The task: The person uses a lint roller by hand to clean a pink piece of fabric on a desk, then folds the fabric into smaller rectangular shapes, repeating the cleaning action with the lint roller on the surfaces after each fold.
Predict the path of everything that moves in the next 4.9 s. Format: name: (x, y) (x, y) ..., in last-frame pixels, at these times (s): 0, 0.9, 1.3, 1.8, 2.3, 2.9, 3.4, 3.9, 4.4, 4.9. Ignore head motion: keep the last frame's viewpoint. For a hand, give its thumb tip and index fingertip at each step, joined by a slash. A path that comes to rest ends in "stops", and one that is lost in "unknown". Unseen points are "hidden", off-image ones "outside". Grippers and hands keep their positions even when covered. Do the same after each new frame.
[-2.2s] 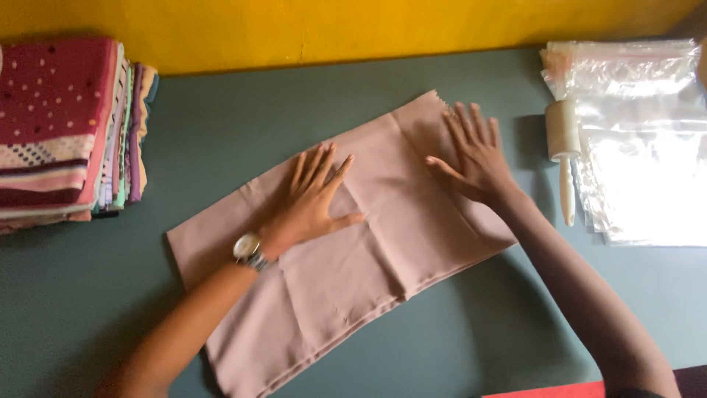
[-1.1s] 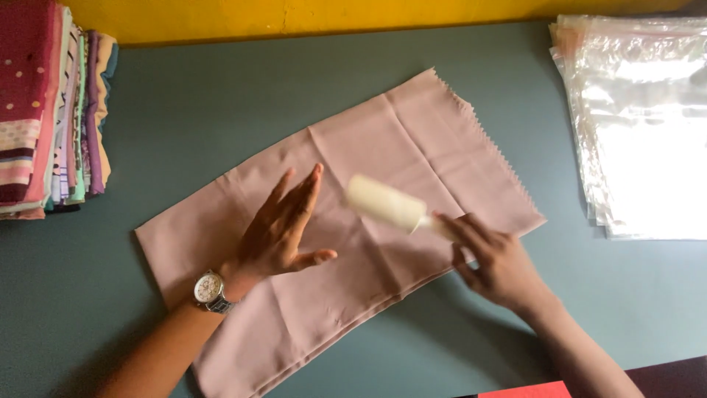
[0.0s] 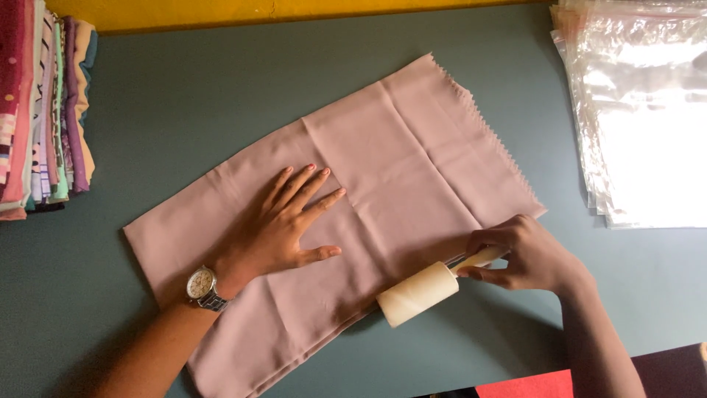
white lint roller: (431, 287) (542, 143) (475, 174) (491, 140) (443, 173) (478, 82) (434, 90) (460, 87) (407, 151) (443, 232)
left hand: (340, 254)/(341, 190) (344, 260)/(346, 188) (344, 260)/(346, 189) (343, 258)/(346, 190) (350, 263)/(350, 190) (351, 263)/(345, 182) (322, 198)/(289, 145) (322, 198)/(289, 143) (334, 213)/(312, 151) (329, 211)/(308, 153)
right hand: (460, 275)/(464, 262) (571, 189)/(574, 201) (524, 207)/(509, 194) (519, 188)/(528, 169) (485, 198)/(493, 187) (506, 124)/(521, 126) (481, 129)/(479, 121) (509, 123)/(506, 116) (448, 162)/(453, 156) (502, 218)/(520, 246)

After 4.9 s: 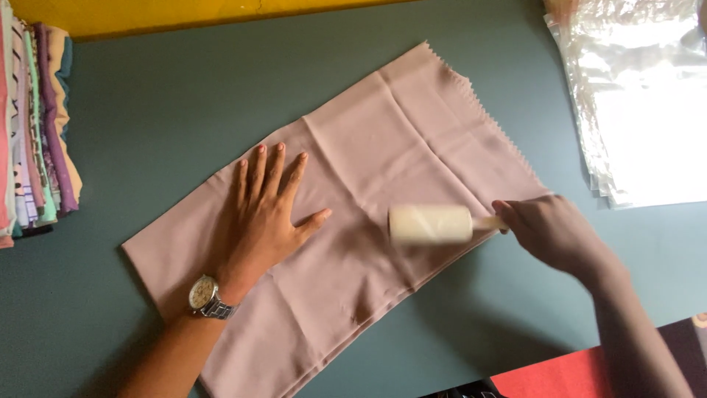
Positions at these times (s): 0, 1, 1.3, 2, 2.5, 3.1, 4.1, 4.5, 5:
white lint roller: (444, 224) (547, 192) (478, 200) (442, 160) (474, 79) (422, 88) (472, 74) (438, 106) (436, 136)
right hand: (501, 206)/(520, 233) (583, 257)/(573, 253) (544, 246)/(528, 242) (526, 189)/(478, 180) (508, 121)/(525, 119) (468, 124)/(469, 116) (507, 116)/(516, 115) (476, 152)/(485, 151) (490, 165)/(493, 168)

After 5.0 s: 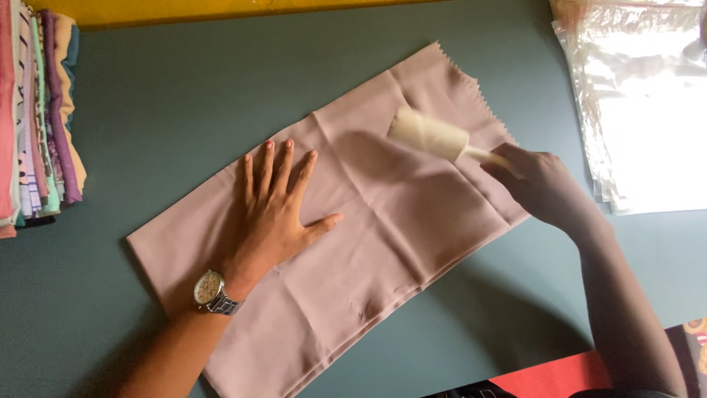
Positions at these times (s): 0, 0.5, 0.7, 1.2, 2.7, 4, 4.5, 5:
white lint roller: (440, 138) (512, 100) (454, 142) (446, 202) (483, 216) (459, 160) (472, 106) (438, 119)
left hand: (339, 217)/(310, 152) (339, 215)/(311, 151) (338, 216)/(311, 151) (339, 214)/(310, 150) (360, 318)/(378, 218) (362, 320)/(376, 221) (348, 235)/(319, 172) (347, 236)/(312, 174)
right hand: (494, 169)/(496, 172) (547, 143)/(553, 146) (505, 165)/(497, 158) (502, 181)/(524, 216) (537, 260)/(544, 269) (509, 185)/(513, 194) (510, 150)/(521, 148) (486, 145)/(492, 149)

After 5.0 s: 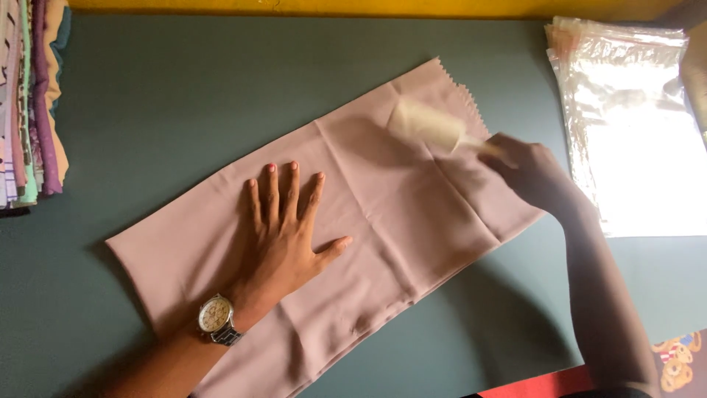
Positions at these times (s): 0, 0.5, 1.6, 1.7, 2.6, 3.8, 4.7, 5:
white lint roller: (439, 129) (426, 109) (452, 122) (429, 168) (504, 136) (458, 262) (560, 207) (482, 240)
left hand: (347, 239)/(316, 175) (347, 239)/(317, 175) (346, 239)/(316, 174) (345, 239)/(316, 174) (344, 235)/(317, 173) (345, 236)/(317, 170) (347, 276)/(318, 174) (346, 277)/(317, 174)
right hand: (484, 159)/(488, 162) (462, 149)/(476, 148) (498, 168)/(497, 166) (484, 193)/(483, 193) (543, 195)/(535, 191) (506, 233)/(541, 253) (601, 274)/(591, 272) (532, 278)/(525, 269)

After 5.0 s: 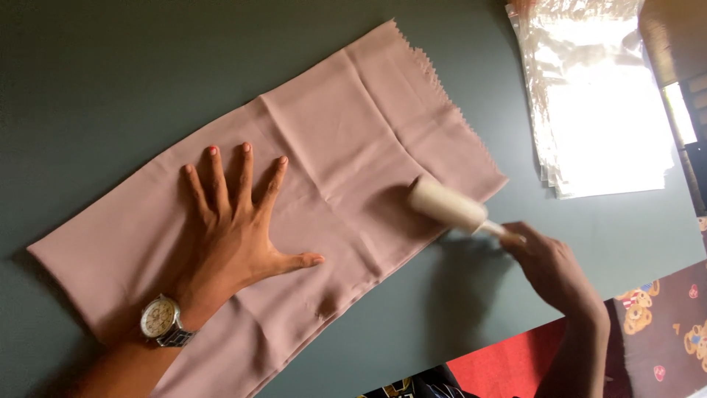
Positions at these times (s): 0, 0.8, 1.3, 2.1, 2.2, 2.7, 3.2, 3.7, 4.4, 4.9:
white lint roller: (458, 211) (423, 172) (424, 168) (406, 146) (420, 112) (396, 135) (413, 80) (382, 84) (413, 52) (415, 95)
left hand: (321, 262)/(279, 156) (319, 251)/(278, 159) (321, 249)/(282, 155) (323, 250)/(284, 158) (323, 248)/(283, 157) (325, 248)/(280, 157) (288, 218)/(226, 138) stops
right hand: (508, 245)/(501, 237) (469, 216)/(449, 192) (473, 209)/(448, 191) (438, 177)/(450, 177) (463, 160)/(469, 156) (442, 163)/(442, 152) (457, 124)/(457, 118) (426, 117)/(428, 111) (444, 102)/(454, 110) (456, 140)/(447, 137)

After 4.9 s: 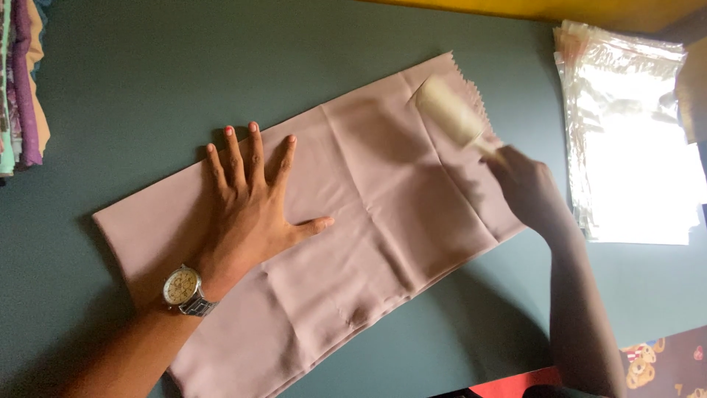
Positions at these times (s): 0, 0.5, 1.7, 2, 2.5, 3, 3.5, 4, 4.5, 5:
white lint roller: (457, 121) (442, 133) (486, 106) (489, 108) (417, 154) (328, 288) (395, 203) (390, 206) (394, 200) (381, 313)
pink fabric: (327, 217) (327, 217) (406, 190) (408, 190) (407, 195) stops
left hand: (332, 221)/(288, 136) (333, 220)/(291, 135) (361, 279)/(365, 194) (362, 289)/(369, 205) (289, 194)/(286, 172) (274, 175)/(268, 176) (322, 227)/(311, 195) (310, 218)/(305, 179) (314, 242)/(316, 169) (309, 243)/(310, 164)
right hand: (492, 167)/(484, 164) (460, 166)/(471, 158) (506, 134)/(511, 102) (508, 131)/(520, 98) (451, 202)/(460, 165) (394, 311)/(381, 290) (443, 231)/(436, 218) (439, 220)/(435, 209) (440, 218)/(440, 204) (421, 273)/(430, 274)

